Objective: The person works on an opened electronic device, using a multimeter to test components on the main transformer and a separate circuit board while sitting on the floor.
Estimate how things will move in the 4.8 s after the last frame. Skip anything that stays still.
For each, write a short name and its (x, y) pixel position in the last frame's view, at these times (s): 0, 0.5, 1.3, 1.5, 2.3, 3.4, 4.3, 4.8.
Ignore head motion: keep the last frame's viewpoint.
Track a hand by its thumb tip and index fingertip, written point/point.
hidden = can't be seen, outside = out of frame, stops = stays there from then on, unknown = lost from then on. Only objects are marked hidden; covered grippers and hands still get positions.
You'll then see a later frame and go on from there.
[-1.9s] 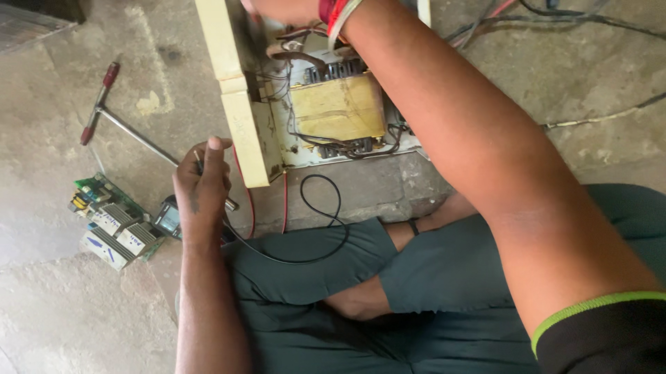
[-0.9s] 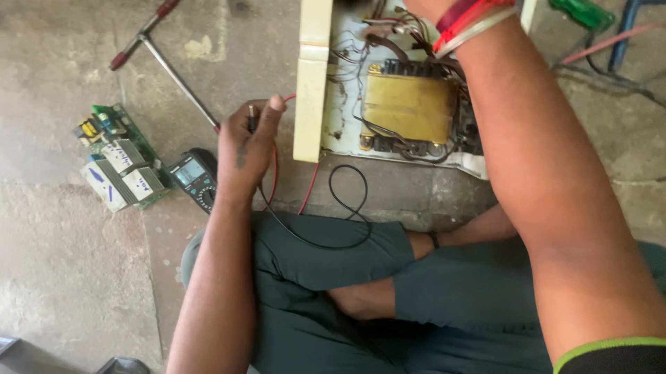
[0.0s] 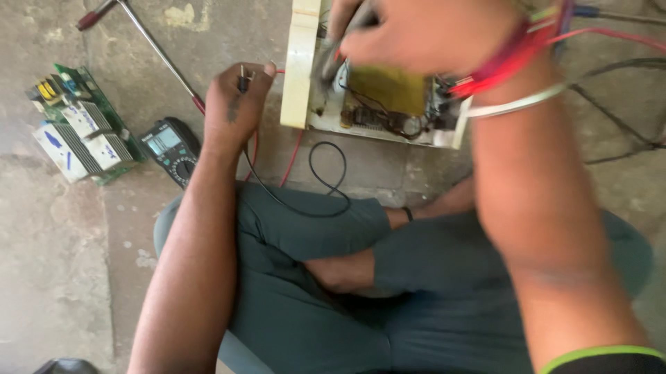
open cream inverter case with transformer: (380, 78) (352, 35) (339, 43) (341, 30) (342, 42) stops
dark paintbrush: (343, 44) (300, 68) (298, 87) (303, 91) (308, 114) (428, 144) (386, 78) (481, 30)
red multimeter probe: (256, 75) (226, 67) (221, 73) (212, 67) (209, 68) (232, 66) (229, 72) (221, 69)
black multimeter probe: (242, 83) (217, 70) (213, 75) (204, 69) (199, 74) (226, 77) (226, 83) (219, 82)
left hand: (271, 67)/(266, 76) (242, 57)/(237, 61) (232, 60)/(232, 60) (225, 56)/(225, 56) (227, 58)/(221, 61) (244, 71)/(240, 66) (242, 73)/(239, 66) (234, 72)/(232, 67)
right hand: (355, 58)/(349, 53) (317, 66)/(315, 64) (300, 102)/(306, 91) (297, 112)/(310, 105) (338, 120)/(320, 109) (428, 118)/(421, 105) (440, 109)/(424, 87) (549, 46)/(534, 43)

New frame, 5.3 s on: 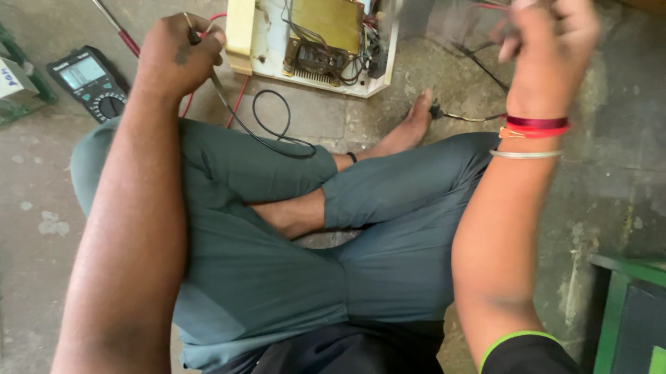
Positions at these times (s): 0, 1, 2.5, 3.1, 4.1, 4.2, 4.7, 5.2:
open cream inverter case with transformer: (314, 31) (314, 31) (301, 25) (295, 33) stops
dark paintbrush: (468, 19) (461, 49) (467, 87) stops
red multimeter probe: (205, 32) (212, 45) (205, 3) (279, 89) (320, 88) stops
black multimeter probe: (199, 44) (214, 82) hidden (350, 91) (336, 78) (333, 77) stops
left hand: (218, 36)/(214, 35) (220, 52)/(219, 47) outside (302, 80)/(288, 79) (322, 88)/(328, 83) (319, 88)/(328, 82) (319, 87)/(324, 82) (321, 82)/(330, 88)
right hand: (527, 4)/(523, 8) (486, 43)/(500, 43) (324, 107)/(318, 74) (359, 105)/(356, 106) (334, 84)/(337, 84) (334, 84)/(337, 84) (334, 85)/(335, 84) (331, 85)/(331, 72)

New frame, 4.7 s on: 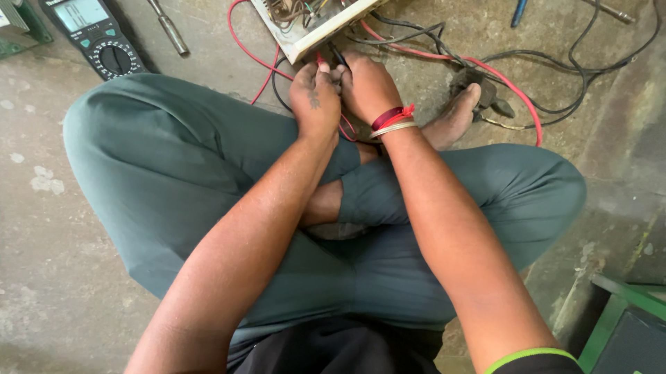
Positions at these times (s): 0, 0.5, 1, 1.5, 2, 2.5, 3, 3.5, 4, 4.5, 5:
black multimeter probe: (339, 57) (337, 58) (335, 56) (335, 57) (330, 53) (328, 53) (348, 61) (339, 61) (330, 54) (329, 48) (328, 48)
left hand: (324, 65)/(331, 60) (327, 60)/(336, 68) (323, 59)/(330, 70) (326, 58)/(333, 70) (322, 56)/(327, 64) (322, 56)/(327, 66) (335, 67)/(338, 77) (323, 60)/(328, 71) (320, 60)/(327, 68) (319, 62)/(323, 63) (319, 59)/(323, 62)
right hand: (342, 67)/(343, 66) (339, 67)/(340, 52) (334, 64)/(335, 51) (333, 65)/(331, 52) (331, 64)/(332, 55) (330, 65)/(333, 60) (350, 73)/(353, 61) (342, 72)/(345, 58) (328, 62)/(332, 51) stops

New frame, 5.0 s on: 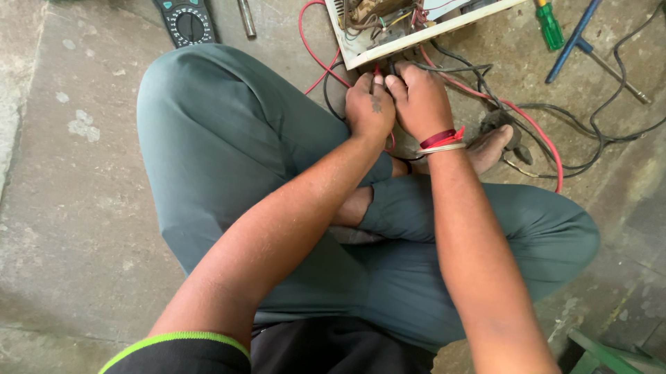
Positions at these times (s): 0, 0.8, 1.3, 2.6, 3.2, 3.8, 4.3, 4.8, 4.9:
right hand: (388, 78)/(396, 73) (392, 72)/(396, 68) (390, 73)/(395, 75) (395, 77)/(399, 72) (399, 85)/(405, 76) (399, 80)/(405, 73) (394, 67)/(402, 60) stops

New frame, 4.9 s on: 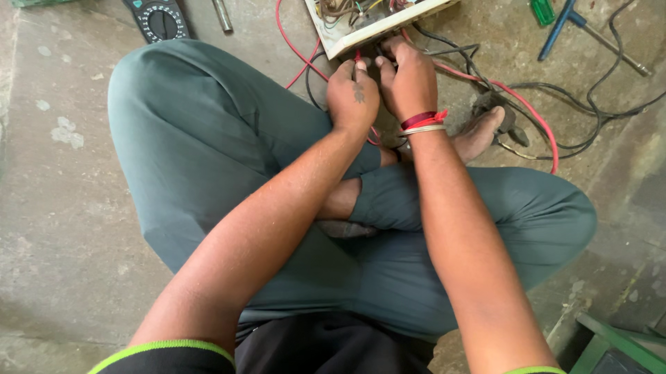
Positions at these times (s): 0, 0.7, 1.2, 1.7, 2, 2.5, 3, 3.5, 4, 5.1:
black multimeter probe: (380, 52) (378, 52) (378, 60) (375, 62) (379, 61) (385, 65) (401, 95) (393, 87) (385, 80) hidden
left hand: (360, 63)/(365, 66) (358, 64)/(363, 65) (371, 68)/(380, 84) (369, 65)/(377, 78) (364, 63)/(373, 76) (368, 69)/(370, 69) (366, 91)/(370, 87) (361, 90)/(367, 81) (367, 82)/(374, 86) unknown
right hand: (381, 59)/(384, 48) (379, 58)/(382, 45) (379, 69)/(382, 58) (378, 71)/(382, 61) (381, 70)/(384, 60) (381, 69)/(384, 60) (383, 91)/(385, 87) (391, 104)/(390, 100) (379, 80)/(376, 73) outside

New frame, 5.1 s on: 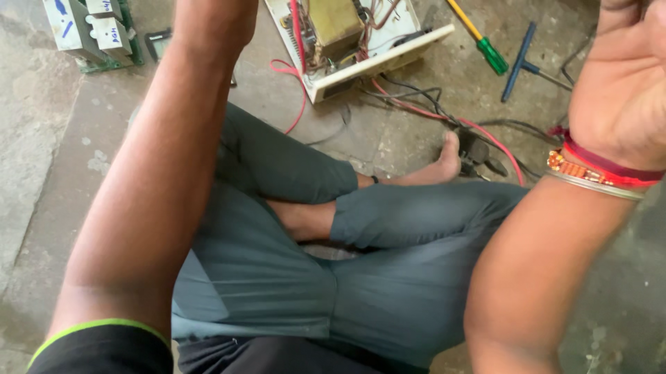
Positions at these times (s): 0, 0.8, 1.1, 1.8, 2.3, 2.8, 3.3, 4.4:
red multimeter probe: hidden (341, 81) (322, 51) (315, 53) (315, 53) (312, 68) (303, 92) (303, 94)
black multimeter probe: hidden (378, 46) (372, 58) (369, 60) (369, 58) (364, 59) (370, 74) (359, 71)
right hand: outside/(595, 2) (357, 51)/(358, 51) (353, 62)/(359, 59) (349, 63)/(354, 60) (349, 62)/(354, 59) (347, 65)/(350, 56) (357, 84)/(357, 62) (349, 76)/(349, 63)

